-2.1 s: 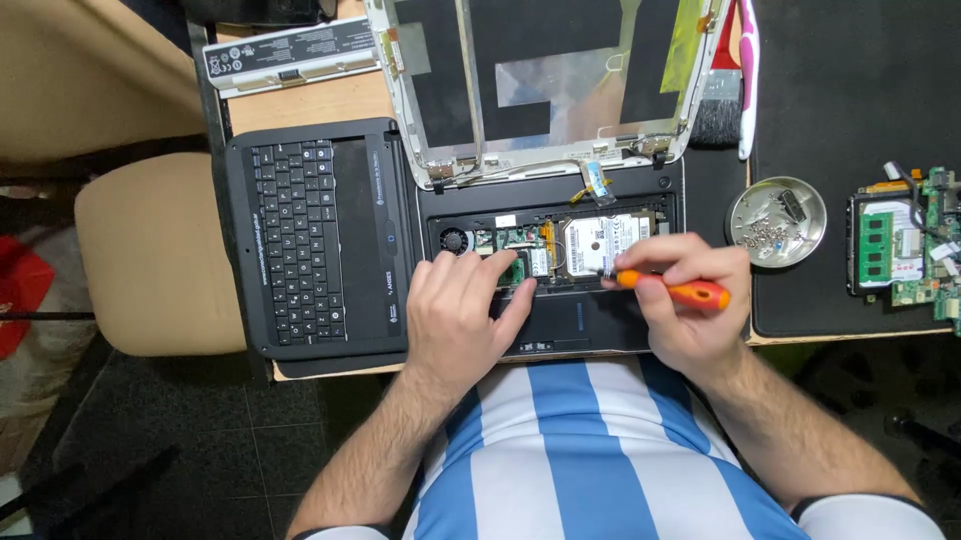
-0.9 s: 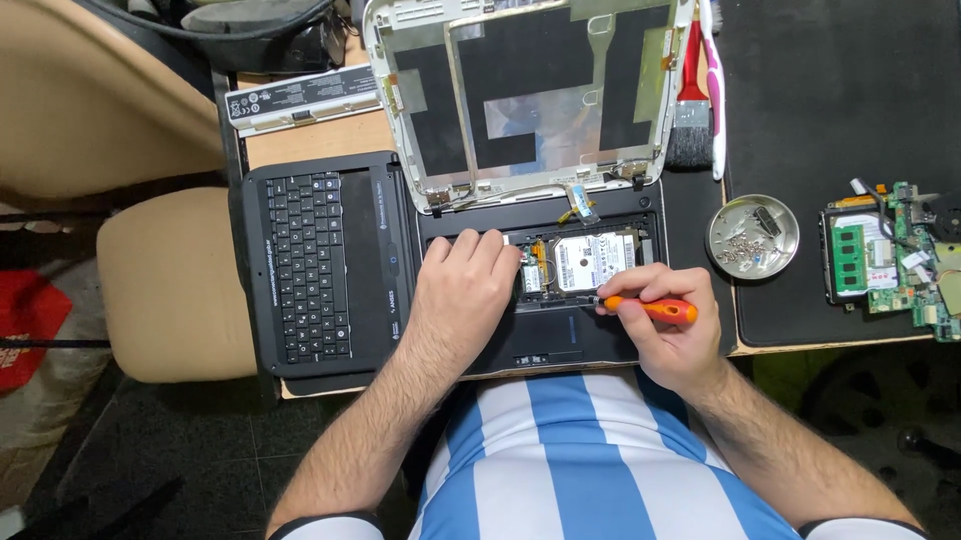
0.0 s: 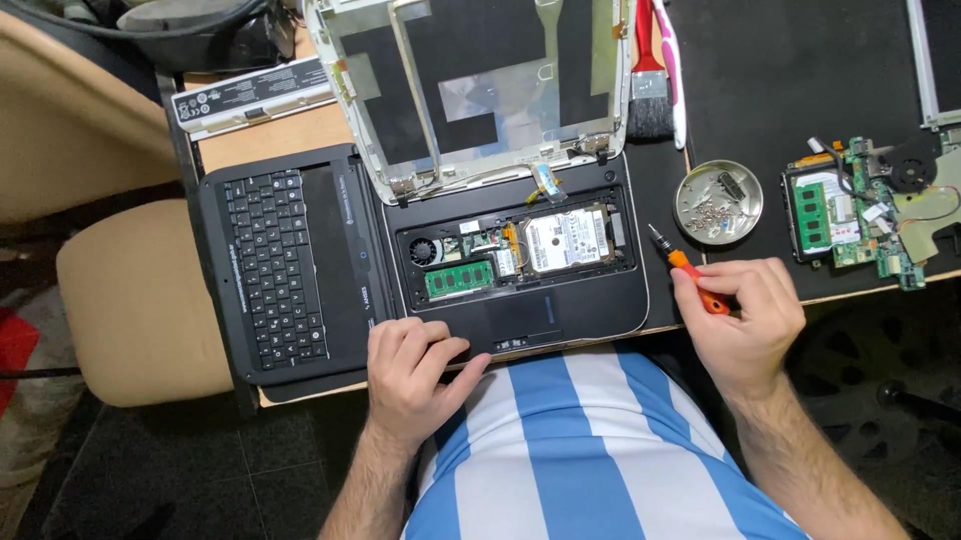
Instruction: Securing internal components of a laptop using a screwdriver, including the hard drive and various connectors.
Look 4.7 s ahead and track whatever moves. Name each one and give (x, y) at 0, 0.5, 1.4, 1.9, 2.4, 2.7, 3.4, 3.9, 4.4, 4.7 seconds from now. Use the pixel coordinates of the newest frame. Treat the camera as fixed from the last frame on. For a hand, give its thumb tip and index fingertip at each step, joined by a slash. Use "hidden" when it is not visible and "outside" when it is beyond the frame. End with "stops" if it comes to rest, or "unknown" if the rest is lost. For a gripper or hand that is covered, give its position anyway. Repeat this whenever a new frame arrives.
orange screwdriver: (692, 276) (681, 257) (673, 235) stops
left hand: (487, 351)/(461, 348) (473, 356)/(451, 347) (450, 362)/(429, 342) (450, 366)/(429, 348) (446, 358)/(432, 344) (472, 345)/(450, 338) (489, 316)/(470, 305) (487, 301)/(464, 290) (470, 297)/(468, 299) (472, 298)/(474, 305)
right hand: (680, 261)/(702, 289) (672, 279)/(680, 274) (618, 329)/(635, 301) (621, 332)/(645, 315) (634, 325)/(641, 317) (629, 332)/(630, 301) (626, 331)/(633, 308) (626, 330)/(649, 296) (641, 316)/(650, 304) (631, 306)/(646, 297)

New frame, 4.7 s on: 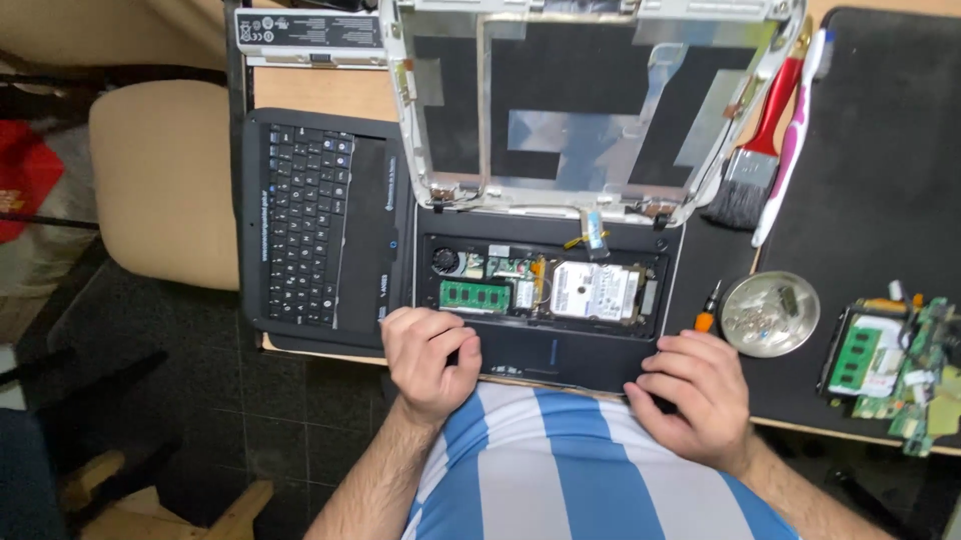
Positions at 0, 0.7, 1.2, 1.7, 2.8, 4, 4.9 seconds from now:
orange screwdriver: (703, 322) (703, 322) (701, 335) (736, 367) (741, 311) (820, 232) (803, 271)
round metal dish of screws: (770, 314) (770, 314) (770, 314) (770, 314) (726, 301) (734, 302) (734, 302)
left hand: (472, 337)/(473, 336) (462, 367)/(445, 382) (479, 349)/(464, 366) (480, 352)/(464, 367) (482, 343)/(468, 359) stops
right hand: (625, 382)/(643, 380) (631, 361)/(647, 365) (680, 348)/(696, 354) (742, 385)/(725, 366) (753, 301)/(736, 289) (811, 246)/(824, 243) (781, 284)/(808, 285)

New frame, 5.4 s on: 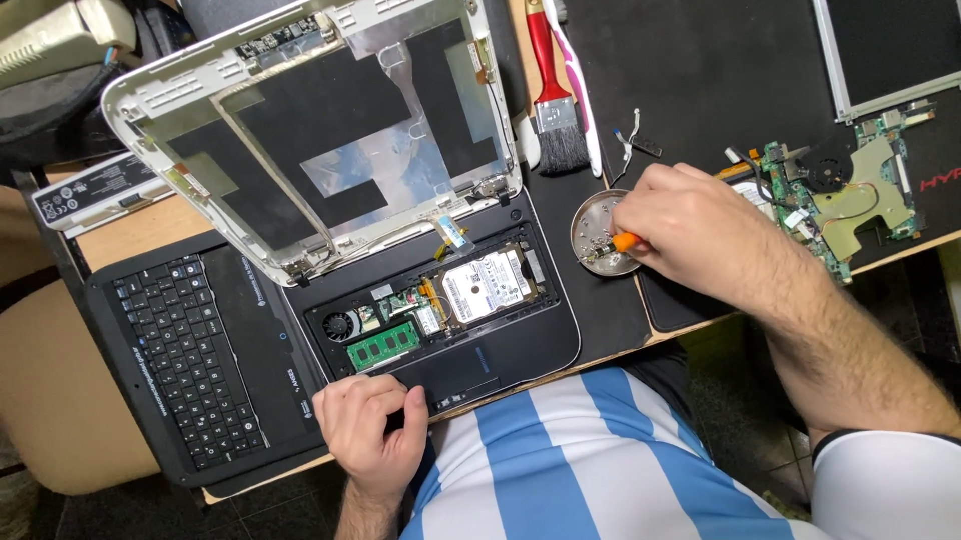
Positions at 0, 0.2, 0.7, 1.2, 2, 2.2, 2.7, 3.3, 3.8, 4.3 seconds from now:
orange screwdriver: (626, 241) (624, 242) (667, 166) (620, 239) (633, 248) (638, 240) (632, 247) (630, 239) (686, 218) (672, 237)
left hand: (414, 382)/(408, 405) (414, 382)/(409, 405) (414, 383)/(408, 404) (413, 382)/(407, 406) (415, 380)/(410, 403) (415, 381)/(410, 403) (416, 380)/(411, 402) (415, 380)/(409, 404) (412, 384)/(406, 405) (437, 370)/(426, 385)
right hand: (639, 240)/(642, 245) (639, 238)/(641, 243) (653, 173)/(662, 166) (625, 254)/(639, 243) (607, 285)/(645, 244) (610, 286)/(642, 233) (610, 293)/(643, 245) (609, 291)/(638, 245) (690, 228)/(686, 207) (656, 244)/(666, 225)

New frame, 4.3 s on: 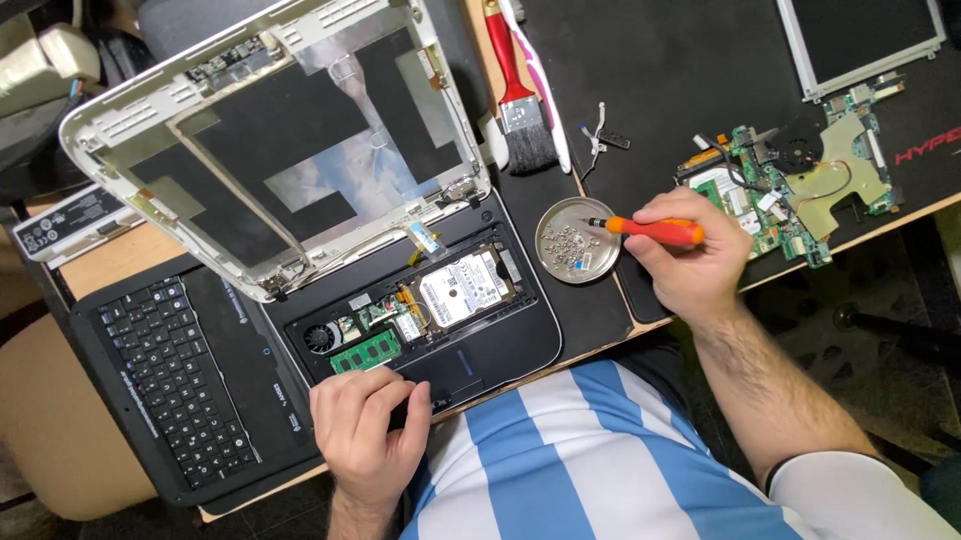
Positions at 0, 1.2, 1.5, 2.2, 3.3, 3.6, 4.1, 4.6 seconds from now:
orange screwdriver: (646, 229) (648, 223) (661, 215) (627, 233) (537, 277) (536, 278) (529, 307) (520, 307)
tiny screw: hidden hidden (595, 253) (550, 287) (476, 336) (476, 337) (466, 334) (464, 329)
left hand: (422, 377)/(411, 392) (431, 356)/(423, 368) (431, 357)/(423, 372) (440, 359)/(430, 369) (470, 337)/(468, 335) (471, 340)/(469, 338) (467, 333)/(464, 334) (465, 331)/(465, 329)
right hand: (629, 237)/(639, 218) (625, 222)/(652, 203) (656, 208)/(664, 193) (637, 230)/(622, 195) (545, 277)/(530, 239) (543, 281)/(531, 243) (510, 328)/(567, 273) (502, 331)/(551, 271)

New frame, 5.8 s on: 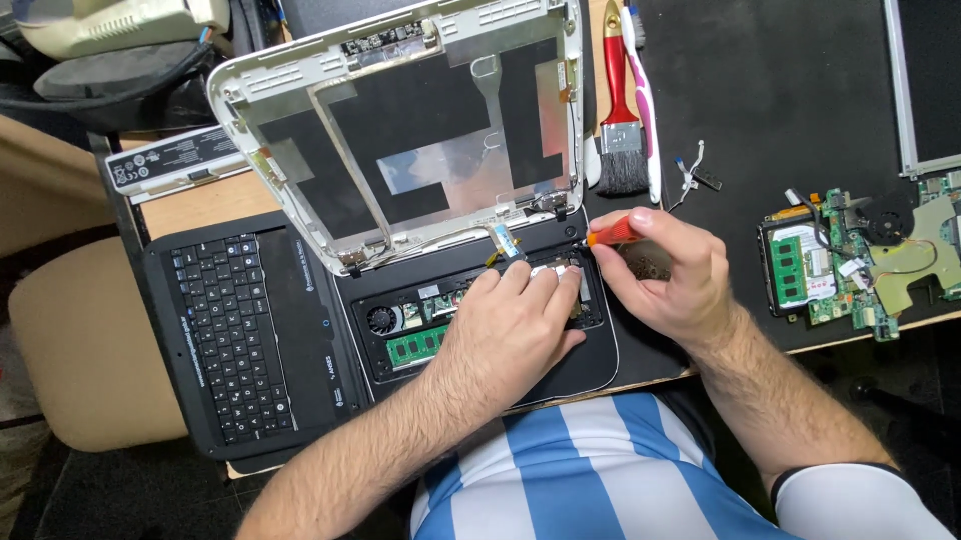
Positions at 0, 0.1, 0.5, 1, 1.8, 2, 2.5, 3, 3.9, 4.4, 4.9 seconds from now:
orange screwdriver: (611, 234) (610, 231) (605, 229) (606, 232) (603, 230) (605, 231) (597, 234) (591, 246) stops
right hand: (589, 241)/(628, 211) (589, 237)/(625, 209) (586, 234)/(618, 209) (583, 240)/(619, 215) (583, 235)/(616, 212) (583, 237)/(619, 212) (581, 238)/(608, 218) (578, 244)/(589, 231) (581, 241)/(599, 232) (579, 244)/(601, 240) (571, 243)/(590, 233)

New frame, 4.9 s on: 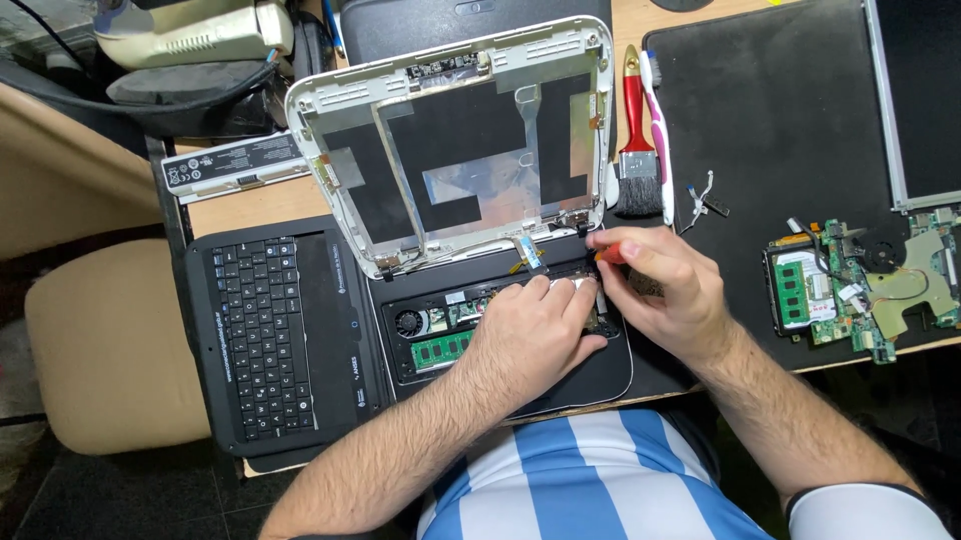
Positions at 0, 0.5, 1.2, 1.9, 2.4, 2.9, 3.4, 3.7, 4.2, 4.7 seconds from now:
orange screwdriver: (611, 253) (610, 257) (616, 251) (612, 255) (606, 254) (609, 256) (604, 263) (607, 260) (738, 262) (738, 286)
left hand: (596, 339)/(587, 286) (596, 338)/(586, 287) (597, 339)/(588, 284) (595, 339)/(586, 287) (593, 339)/(586, 287) (595, 339)/(586, 285) (595, 340)/(584, 290) (592, 339)/(584, 287) (596, 342)/(587, 284) (579, 319)/(583, 291)
right hand: (593, 255)/(614, 244) (596, 253)/(615, 248) (598, 254)/(624, 239) (591, 254)/(619, 246) (587, 255)/(609, 247) (591, 253)/(613, 248) (591, 256)/(613, 257) (590, 256)/(617, 253) (717, 264)/(777, 239) (709, 289)/(781, 256)

